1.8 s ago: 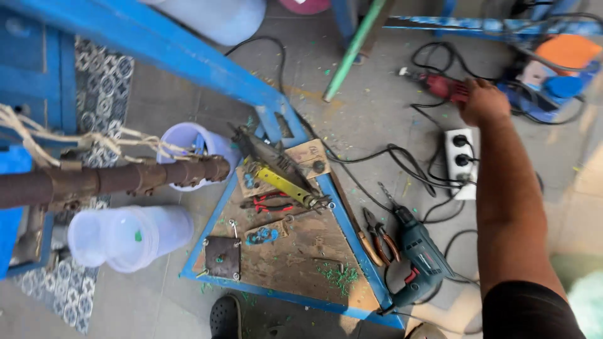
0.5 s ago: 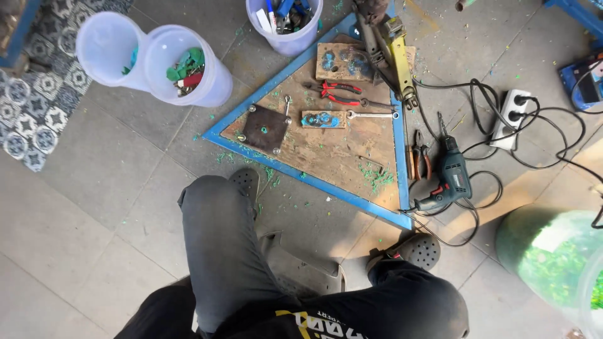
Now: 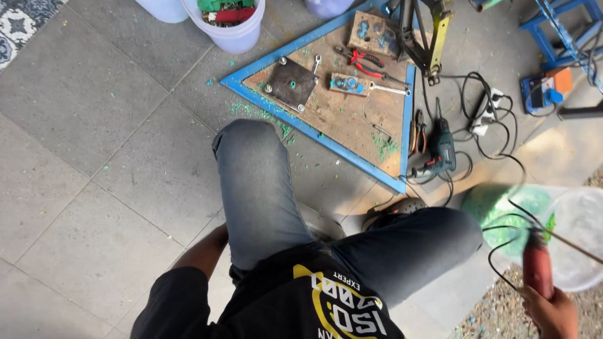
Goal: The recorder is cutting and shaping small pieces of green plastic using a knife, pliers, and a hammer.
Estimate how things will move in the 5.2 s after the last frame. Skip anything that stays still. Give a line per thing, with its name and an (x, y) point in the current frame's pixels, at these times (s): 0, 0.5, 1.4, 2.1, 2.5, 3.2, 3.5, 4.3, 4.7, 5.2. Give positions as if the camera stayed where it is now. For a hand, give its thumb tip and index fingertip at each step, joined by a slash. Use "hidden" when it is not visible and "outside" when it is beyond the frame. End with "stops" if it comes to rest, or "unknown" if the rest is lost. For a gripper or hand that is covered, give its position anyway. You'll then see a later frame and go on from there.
red rotary tool: (538, 268) (547, 288) (437, 227) (401, 189) (401, 175) (400, 170) stops
translucent bucket of bolts and plastic pieces: (229, 19) (229, 19) (229, 19) (229, 19) (229, 19) (229, 19) (180, 17) (175, 39) stops
long knife with wooden handle: (413, 134) (413, 134) (413, 134) (413, 134) (413, 134) (413, 134) (413, 134) (422, 102) (435, 93) (431, 102)
gray plastic stool: (318, 226) (316, 220) (301, 231) stops
left hand: (265, 295)/(259, 284) (252, 194)/(249, 190) (81, 126)/(78, 121) (187, 33)/(170, 58) (245, 95)/(239, 116) (202, 66)/(206, 82) (168, 21)/(152, 44) (162, 74)/(140, 73) (148, 49)/(138, 36) (157, 30)/(153, 25)
right hand: (523, 291)/(530, 293) (511, 273)/(511, 275) (423, 237)/(431, 236) (388, 200)/(405, 201) (388, 187)/(408, 188) (429, 129)/(440, 124) (421, 124)/(430, 123) (423, 111)/(427, 115) (454, 113)/(464, 121) (450, 117)/(459, 115)

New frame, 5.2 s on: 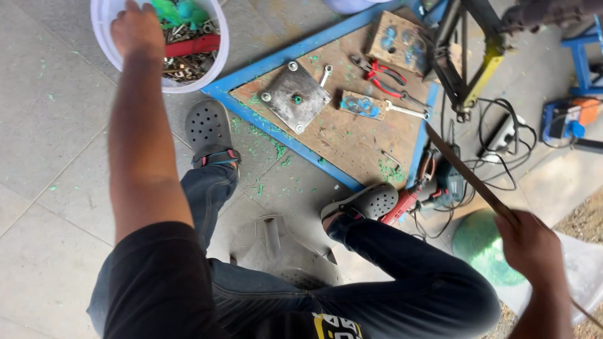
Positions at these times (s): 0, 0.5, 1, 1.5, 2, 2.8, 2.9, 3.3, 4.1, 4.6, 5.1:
long knife with wooden handle: (476, 179) (414, 155) (411, 197) (377, 167) (362, 153) (356, 154) (355, 153) (355, 153) (352, 152) (345, 154) (350, 155)
green molded plastic piece: (168, 11) (209, 19) (354, 143) (357, 148) (359, 136) (356, 135) (354, 135) (354, 136) (354, 139) (347, 147) (347, 147)
left hand: (149, 17)/(143, 8) (234, 36)/(210, 10) (355, 155)/(354, 141) (344, 150)/(348, 143) (348, 146)/(347, 139) (338, 144)/(343, 138) (339, 144)/(344, 138) (337, 145)/(342, 139) (341, 147)/(342, 140) (362, 188)/(358, 188) (362, 191)/(359, 190)
right hand: (499, 218)/(508, 215) (431, 181)/(439, 175) (414, 242)/(413, 240) (374, 203)/(377, 203) (365, 188)/(367, 187) (361, 187)/(363, 185) (360, 186)/(363, 185) (359, 187)/(362, 185) (352, 184)/(358, 189) (341, 206)/(348, 192) (354, 201)/(354, 191)

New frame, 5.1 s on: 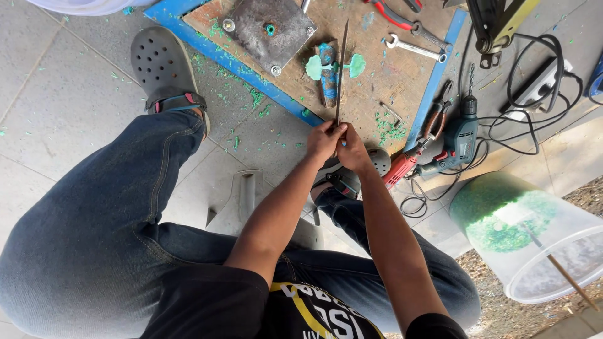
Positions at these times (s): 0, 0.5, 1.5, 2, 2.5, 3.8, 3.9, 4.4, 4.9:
long knife with wooden handle: (340, 83) (340, 88) (341, 86) (337, 87) (337, 96) (331, 92) stops
left hand: (346, 126)/(343, 125) (344, 120)/(326, 111) (336, 73)/(336, 60) (341, 155)/(330, 137) (335, 153)/(330, 141) (313, 147)/(306, 136) stops
right hand: (336, 136)/(338, 126) (340, 138)/(340, 126) (339, 137)/(341, 130) (334, 138)/(336, 133) (356, 79)/(360, 54) (360, 68)/(358, 60) stops

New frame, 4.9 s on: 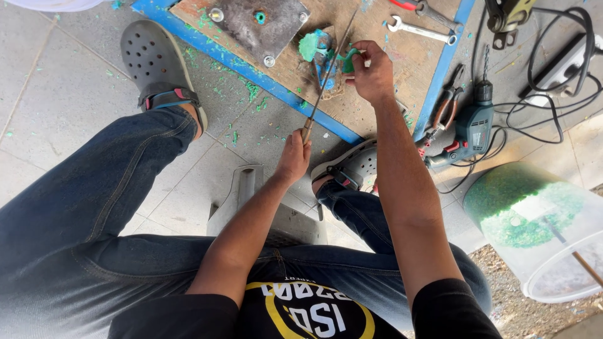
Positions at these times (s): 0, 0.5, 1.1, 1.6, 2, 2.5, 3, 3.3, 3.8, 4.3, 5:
long knife with wooden handle: (326, 81) (321, 87) (321, 85) (321, 86) (321, 85) (318, 91) (321, 88) (318, 86) (314, 87) stops
green molded plastic piece: (328, 53) (331, 55) (333, 54) (333, 54) (334, 52) (335, 48) (335, 48) (335, 48) (335, 48) (335, 48) (341, 52)
red-handled pliers: (403, 4) (403, 4) (403, 4) (403, 4) (403, 4) (403, 4) outside (389, 9) (369, 60) (371, 65) (372, 37)
right hand: (355, 56)/(352, 48) (356, 57)/(353, 49) (355, 57)/(353, 49) (354, 57)/(352, 49) (353, 57)/(351, 49) (375, 28)/(386, 10) (383, 8)/(396, 5) (389, 20)/(394, 9) (369, 80)/(381, 60) (371, 85)/(382, 65) (347, 62)/(361, 49)

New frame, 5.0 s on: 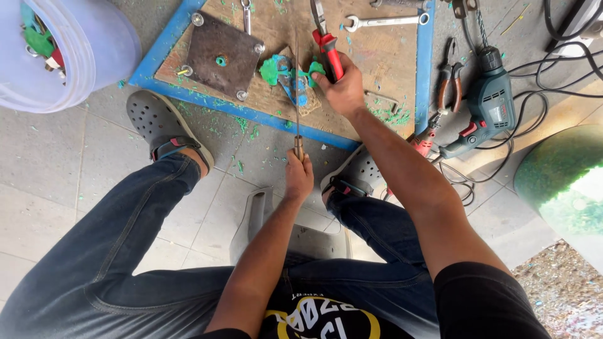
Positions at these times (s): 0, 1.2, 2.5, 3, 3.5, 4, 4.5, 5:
long knife with wooden handle: (298, 104) (296, 102) (296, 104) (297, 104) (296, 99) (297, 100) (288, 98) (245, 98)
red-handled pliers: (327, 45) (334, 45) (326, 49) (324, 84) (324, 62) (323, 75) (355, 36) (360, 25)
left hand: (306, 156)/(299, 152) (303, 157)/(297, 152) (305, 158)/(297, 155) (304, 158)/(297, 155) (303, 154)/(295, 151) (302, 153)/(294, 149) (300, 157)/(294, 153) (272, 154)/(267, 152)
right hand: (313, 75)/(325, 58) (318, 74)/(330, 65) (315, 77)/(326, 59) (351, 91)/(341, 77) (346, 85)/(344, 70) (345, 82)/(339, 69) (347, 63)/(374, 41) (335, 54)/(354, 25)

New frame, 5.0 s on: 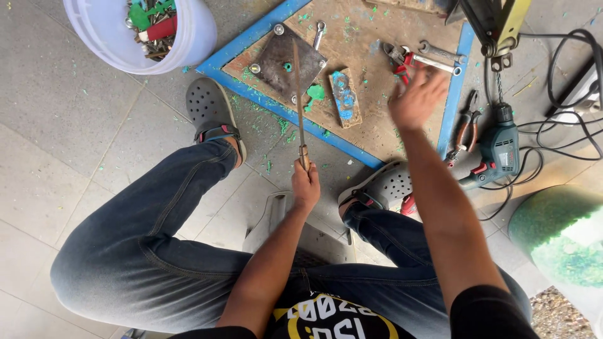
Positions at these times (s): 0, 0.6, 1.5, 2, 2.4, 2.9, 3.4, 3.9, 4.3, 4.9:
long knife with wooden handle: (300, 108) (265, 106) (324, 119) (329, 121) (331, 125) (336, 130) (327, 128) (331, 126) (335, 128) (333, 121)
green molded plastic piece: (315, 94) (318, 90) (344, 89) (342, 91) (344, 91) (345, 92) (341, 83) (342, 83) (346, 84) (342, 80)
left hand: (312, 162)/(308, 160) (289, 160)/(285, 157) (317, 174)/(311, 169) (318, 175)/(311, 168) (319, 177)/(312, 170) (320, 180)/(314, 171) (318, 177)/(312, 170) (320, 176)/(313, 170) (320, 176)/(313, 170) (303, 167)/(297, 155)
right hand: (388, 86)/(413, 66) (309, 110)/(317, 103) (364, 97)/(363, 93) (362, 97)/(362, 93) (363, 99)/(364, 96) (365, 99)/(365, 95) (361, 88)/(363, 86) (353, 96)/(356, 84) (355, 99)/(361, 86) (370, 81)/(378, 72)

